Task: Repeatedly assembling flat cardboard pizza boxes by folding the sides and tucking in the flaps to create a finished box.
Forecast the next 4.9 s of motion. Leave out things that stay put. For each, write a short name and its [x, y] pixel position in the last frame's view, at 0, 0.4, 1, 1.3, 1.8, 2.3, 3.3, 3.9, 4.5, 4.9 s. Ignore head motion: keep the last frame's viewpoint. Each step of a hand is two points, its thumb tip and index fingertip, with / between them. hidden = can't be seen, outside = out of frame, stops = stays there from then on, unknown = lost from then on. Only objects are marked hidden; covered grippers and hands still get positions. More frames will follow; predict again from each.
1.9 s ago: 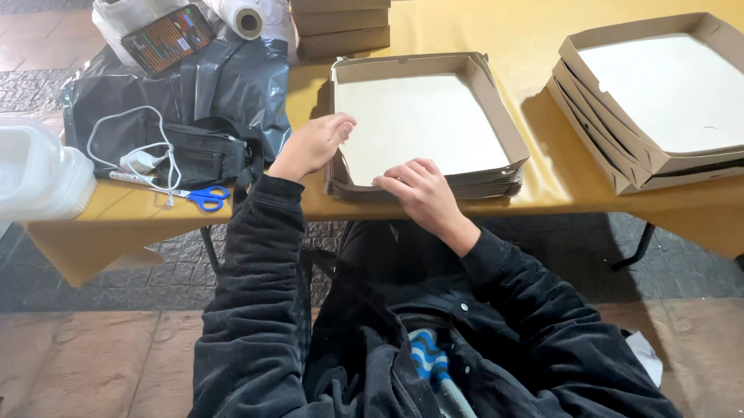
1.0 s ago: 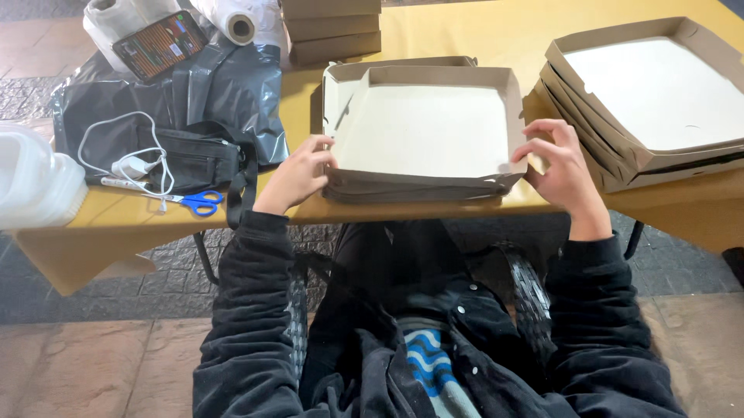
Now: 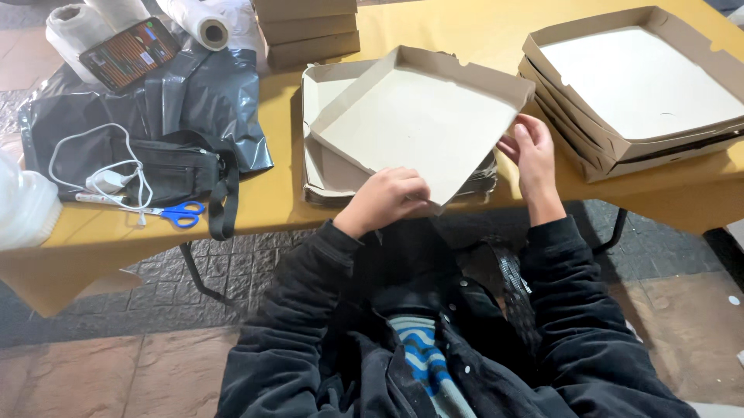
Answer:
brown cardboard box tray with white inside: [421, 128] [409, 102] [409, 110] [407, 117] [401, 116] [397, 122] stops
left hand: [428, 207]/[426, 200] [481, 169]/[479, 161] [471, 154]/[463, 151] [385, 152]/[383, 153] [321, 165]/[328, 178] [327, 164]/[336, 173] [333, 175]/[333, 168] [347, 174]/[332, 172] [338, 176]/[333, 161] [346, 174]/[331, 151]
right hand: [523, 125]/[521, 118] [490, 132]/[497, 110] [498, 144]/[498, 114] [506, 146]/[501, 121] [500, 144]/[495, 124] [493, 145]/[489, 128] [479, 162]/[477, 155] [459, 163]/[455, 148] [455, 174]/[453, 163] [432, 183]/[431, 172]

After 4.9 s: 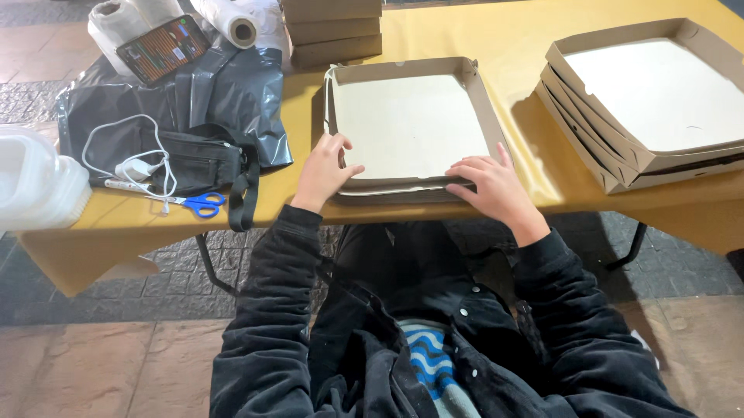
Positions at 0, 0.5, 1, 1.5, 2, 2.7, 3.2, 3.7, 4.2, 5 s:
brown cardboard box tray with white inside: [656, 92] [656, 92] [656, 92] [656, 92] [656, 92] [656, 92] [684, 85] [692, 85] [689, 69] [418, 122]
left hand: [362, 174]/[349, 151] [338, 159]/[339, 168] [351, 160]/[346, 167] [357, 185]/[342, 158] [353, 184]/[340, 155] [349, 174]/[357, 162] [460, 197]/[472, 191] [481, 225]/[494, 219] [469, 226]/[480, 218] [481, 184]/[493, 163]
right hand: [447, 186]/[447, 175] [433, 187]/[428, 181] [433, 190]/[430, 180] [465, 179]/[458, 168] [464, 188]/[458, 165] [492, 170]/[492, 157] [637, 134]/[646, 129] [649, 129]/[650, 136] [640, 124]/[667, 116] [495, 176]/[497, 166]

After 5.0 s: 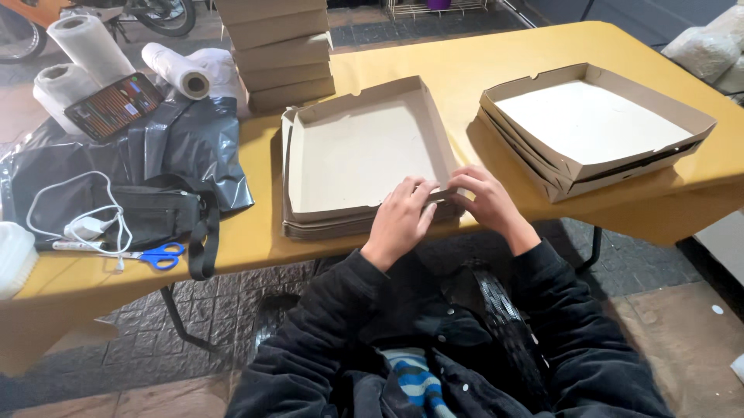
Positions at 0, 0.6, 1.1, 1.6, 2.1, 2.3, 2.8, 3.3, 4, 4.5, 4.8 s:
brown cardboard box tray with white inside: [366, 153] [362, 156] [360, 156] [359, 159] [364, 158] [365, 158] [362, 156] [354, 165] [360, 171] [386, 161] [385, 162]
left hand: [434, 204]/[441, 184] [439, 191]/[446, 173] [345, 180]/[347, 177] [288, 206]/[298, 214] [300, 199]/[308, 202] [309, 200]/[313, 203] [310, 198]/[314, 200] [266, 181]/[287, 181] [274, 222]/[272, 214] [351, 235]/[351, 234] [398, 239]/[398, 234]
right hand: [448, 195]/[448, 186] [448, 196]/[442, 189] [443, 183]/[440, 181] [327, 217]/[326, 203] [307, 219]/[304, 204] [309, 221]/[314, 209] [309, 218]/[307, 211] [329, 234]/[320, 233] [446, 206]/[440, 202] [496, 161]/[493, 141] [475, 160]/[479, 153]

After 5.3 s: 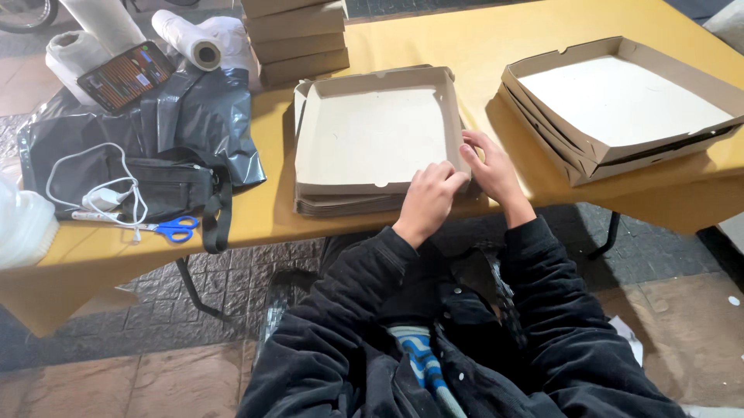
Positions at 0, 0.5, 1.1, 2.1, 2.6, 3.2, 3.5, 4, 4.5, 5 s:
left hand: [457, 182]/[467, 180] [455, 165]/[462, 163] [340, 162]/[350, 164] [322, 180]/[323, 177] [321, 183]/[318, 179] [305, 176]/[311, 186] [320, 173]/[319, 178] [333, 196]/[316, 169] [337, 202]/[319, 168] [392, 196]/[395, 164]
right hand: [463, 144]/[462, 131] [466, 147]/[464, 130] [477, 159]/[462, 141] [447, 167]/[445, 159] [453, 174]/[445, 177] [450, 181]/[444, 176] [446, 179]/[441, 174] [454, 190]/[442, 183] [450, 207]/[448, 176] [575, 151]/[588, 134]

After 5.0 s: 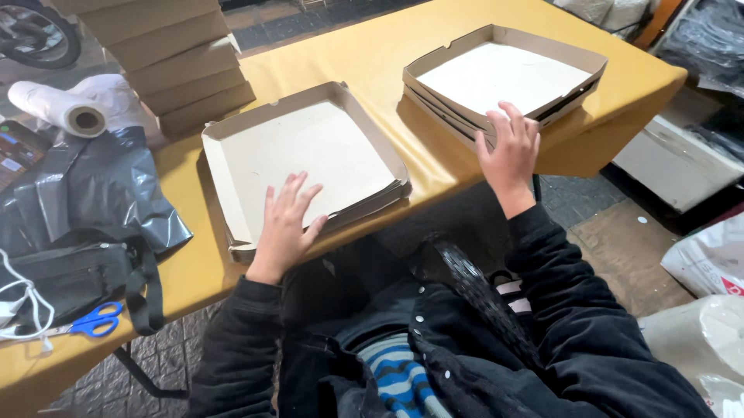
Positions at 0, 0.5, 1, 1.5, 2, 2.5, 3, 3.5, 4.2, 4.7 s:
brown cardboard box tray with white inside: [503, 77] [512, 74] [382, 70] [293, 147] [302, 152] [299, 154] [301, 154] [299, 160] [302, 179] [328, 171]
left hand: [326, 217]/[320, 185] [407, 225]/[409, 196] [377, 214]/[377, 187] [374, 179]/[375, 157] [382, 173]/[386, 158] [310, 183]/[308, 177] [242, 210]/[245, 224] [241, 200]/[249, 202] [222, 236]/[214, 226] [271, 270]/[280, 260]
right hand: [477, 133]/[483, 117] [492, 126]/[501, 122] [426, 146]/[433, 142] [376, 182]/[377, 171] [391, 183]/[392, 172] [372, 185]/[371, 174] [268, 235]/[263, 224] [262, 237]/[264, 234] [365, 222]/[360, 220] [429, 152]/[421, 150]

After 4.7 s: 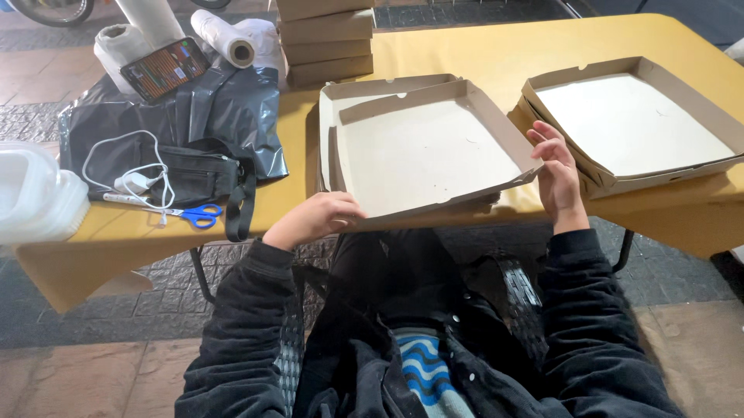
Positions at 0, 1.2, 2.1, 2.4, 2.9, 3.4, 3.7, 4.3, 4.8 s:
brown cardboard box tray with white inside: [432, 153] [409, 133] [409, 133] [409, 132] [405, 136] [405, 135] [406, 139] stops
left hand: [352, 226]/[363, 219] [486, 185]/[487, 176] [466, 177]/[461, 179] [388, 176]/[387, 177] [339, 178]/[332, 189] [344, 175]/[348, 177] [348, 192]/[335, 183] [378, 180]/[361, 173] [375, 191]/[351, 170]
right hand: [540, 166]/[531, 161] [489, 154]/[495, 136] [498, 162]/[500, 139] [496, 164]/[499, 140] [489, 163]/[491, 141] [489, 161]/[492, 140] [489, 168]/[492, 146] [452, 169]/[455, 151] [461, 184]/[464, 169]

